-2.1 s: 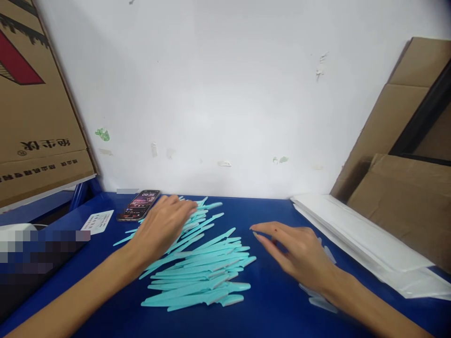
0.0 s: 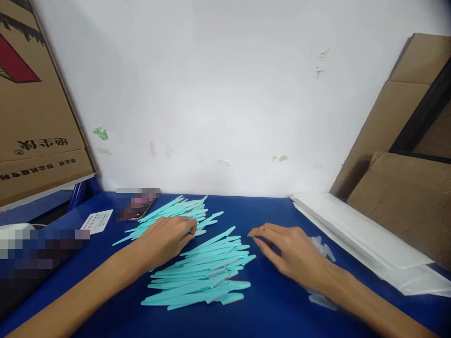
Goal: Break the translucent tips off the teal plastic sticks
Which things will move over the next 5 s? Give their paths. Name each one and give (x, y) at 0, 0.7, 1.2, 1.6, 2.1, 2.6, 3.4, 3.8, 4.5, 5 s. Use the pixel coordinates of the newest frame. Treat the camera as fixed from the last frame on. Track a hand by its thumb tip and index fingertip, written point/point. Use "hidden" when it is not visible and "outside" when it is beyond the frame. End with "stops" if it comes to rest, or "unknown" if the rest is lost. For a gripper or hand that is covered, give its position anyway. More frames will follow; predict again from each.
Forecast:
teal plastic stick: hidden hidden (209, 245) (211, 238) (214, 237) (216, 236) (219, 242) (219, 243) (176, 209) hidden
translucent plastic tip: hidden (289, 243) (288, 241) (271, 221) (259, 230) (254, 229) (248, 241) (245, 244) (200, 201) hidden
left hand: (192, 234)/(189, 240) (204, 241)/(201, 248) (203, 243)/(201, 247) (207, 234)/(205, 239) (209, 236)/(208, 239) (210, 236)/(210, 240) (216, 243)/(216, 245) (213, 244)/(214, 245) (183, 208)/(181, 214) (181, 211)/(181, 215)
right hand: (259, 240)/(249, 238) (301, 238)/(298, 235) (289, 241)/(288, 240) (273, 221)/(267, 217) (261, 230)/(257, 230) (261, 231)/(261, 232) (253, 245)/(253, 247) (254, 248)/(248, 251) (260, 236)/(248, 229) (260, 237)/(248, 227)

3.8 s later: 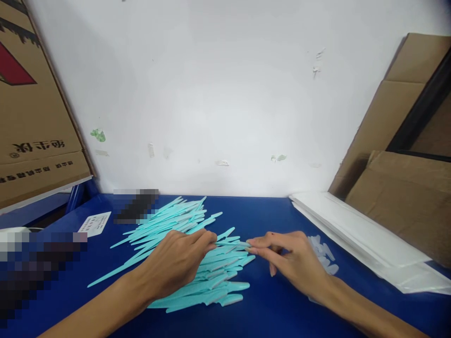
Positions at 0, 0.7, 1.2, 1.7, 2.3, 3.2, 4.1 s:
teal plastic stick: (217, 244) (174, 211) hidden hidden hidden hidden hidden
teal plastic stick: (210, 242) (210, 242) (210, 242) (210, 242) (210, 242) (214, 233) (218, 242)
translucent plastic tip: (243, 244) (198, 202) hidden hidden hidden hidden hidden
translucent plastic tip: hidden hidden hidden (294, 238) (288, 231) (257, 223) (255, 236)
left hand: (211, 245)/(212, 246) (181, 210)/(179, 215) (179, 212)/(179, 216) (203, 244)/(205, 245) (204, 241)/(201, 247) (207, 231)/(204, 239) (213, 243)/(216, 247)
right hand: (252, 248)/(246, 251) (258, 236)/(246, 229) (258, 237)/(246, 228) (299, 231)/(301, 229) (290, 227)/(292, 234) (262, 223)/(261, 226) (255, 237)/(257, 243)

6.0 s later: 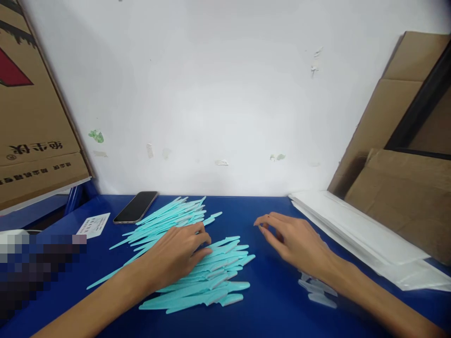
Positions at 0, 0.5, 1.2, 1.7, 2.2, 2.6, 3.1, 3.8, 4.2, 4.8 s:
teal plastic stick: (212, 246) (210, 245) (210, 238) (211, 237) (214, 235) (215, 236) (217, 238) (219, 248) (184, 208) (162, 211)
translucent plastic tip: hidden hidden (305, 231) (279, 215) (260, 225) (256, 231) (254, 232) (243, 247) (209, 202) hidden
left hand: (209, 246)/(210, 247) (205, 245)/(204, 250) (208, 239)/(205, 243) (209, 238)/(206, 242) (208, 236)/(210, 237) (208, 236)/(211, 237) (212, 240)/(213, 242) (214, 249)/(221, 248) (184, 211)/(185, 213) (177, 206)/(177, 209)
right hand: (263, 226)/(253, 225) (278, 220)/(277, 221) (305, 233)/(315, 239) (279, 213)/(284, 217) (261, 226)/(258, 229) (258, 231)/(254, 230) (256, 235)/(250, 233) (253, 250)/(241, 246) (261, 231)/(250, 223) (262, 230)/(251, 227)

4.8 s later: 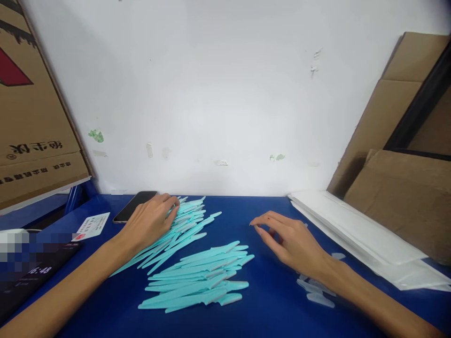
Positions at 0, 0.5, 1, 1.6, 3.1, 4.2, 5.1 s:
teal plastic stick: (210, 251) (210, 251) (207, 250) (209, 241) (218, 249) hidden hidden
translucent plastic tip: hidden hidden (293, 236) (254, 236) (243, 248) hidden hidden
left hand: (178, 206)/(177, 209) (209, 256)/(208, 255) (209, 250)/(206, 255) (207, 238)/(208, 243) (214, 248)/(223, 247) unknown
right hand: (262, 230)/(251, 228) (285, 242)/(281, 240) (293, 245)/(288, 241) (258, 237)/(251, 235) (254, 249)/(238, 247) (258, 240)/(247, 242) (300, 230)/(304, 232)

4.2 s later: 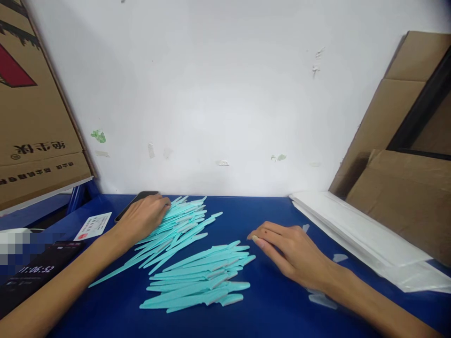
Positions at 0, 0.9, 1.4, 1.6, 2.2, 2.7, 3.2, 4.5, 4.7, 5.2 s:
teal plastic stick: hidden (204, 251) (198, 244) (199, 244) (206, 248) (209, 249) (213, 257) (163, 211) hidden hidden
translucent plastic tip: hidden (296, 237) (280, 217) (264, 224) (249, 235) (244, 241) (240, 253) hidden hidden hidden
right hand: (259, 240)/(248, 242) (301, 230)/(304, 232) (280, 214)/(272, 208) (267, 224)/(254, 216) (250, 235)/(252, 236) (248, 242)/(251, 243) (242, 255)/(245, 258) (257, 241)/(243, 232) (258, 239)/(245, 230) (308, 225)/(300, 223)

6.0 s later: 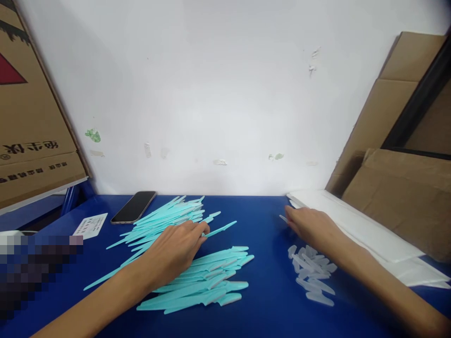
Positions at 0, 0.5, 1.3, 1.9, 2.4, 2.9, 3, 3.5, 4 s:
teal plastic stick: (206, 237) (206, 237) (214, 241) (219, 246) (217, 254) (216, 253) (215, 252) (158, 212) hidden
translucent plastic tip: (285, 220) (260, 216) (253, 232) (248, 245) (241, 252) (239, 251) (238, 249) hidden hidden
left hand: (202, 237)/(206, 237) (202, 237)/(207, 237) (209, 243)/(214, 243) (209, 245)/(219, 245) (207, 249)/(226, 250) (206, 247)/(227, 247) (202, 245)/(226, 245) (169, 205)/(172, 208) (175, 210)/(176, 212)
right hand: (291, 220)/(291, 224) (270, 224)/(256, 215) (254, 236)/(255, 236) (250, 250)/(242, 246) (248, 257)/(237, 251) (250, 256)/(239, 250) (249, 255)/(238, 249) (255, 240)/(242, 233) (255, 240)/(243, 235)

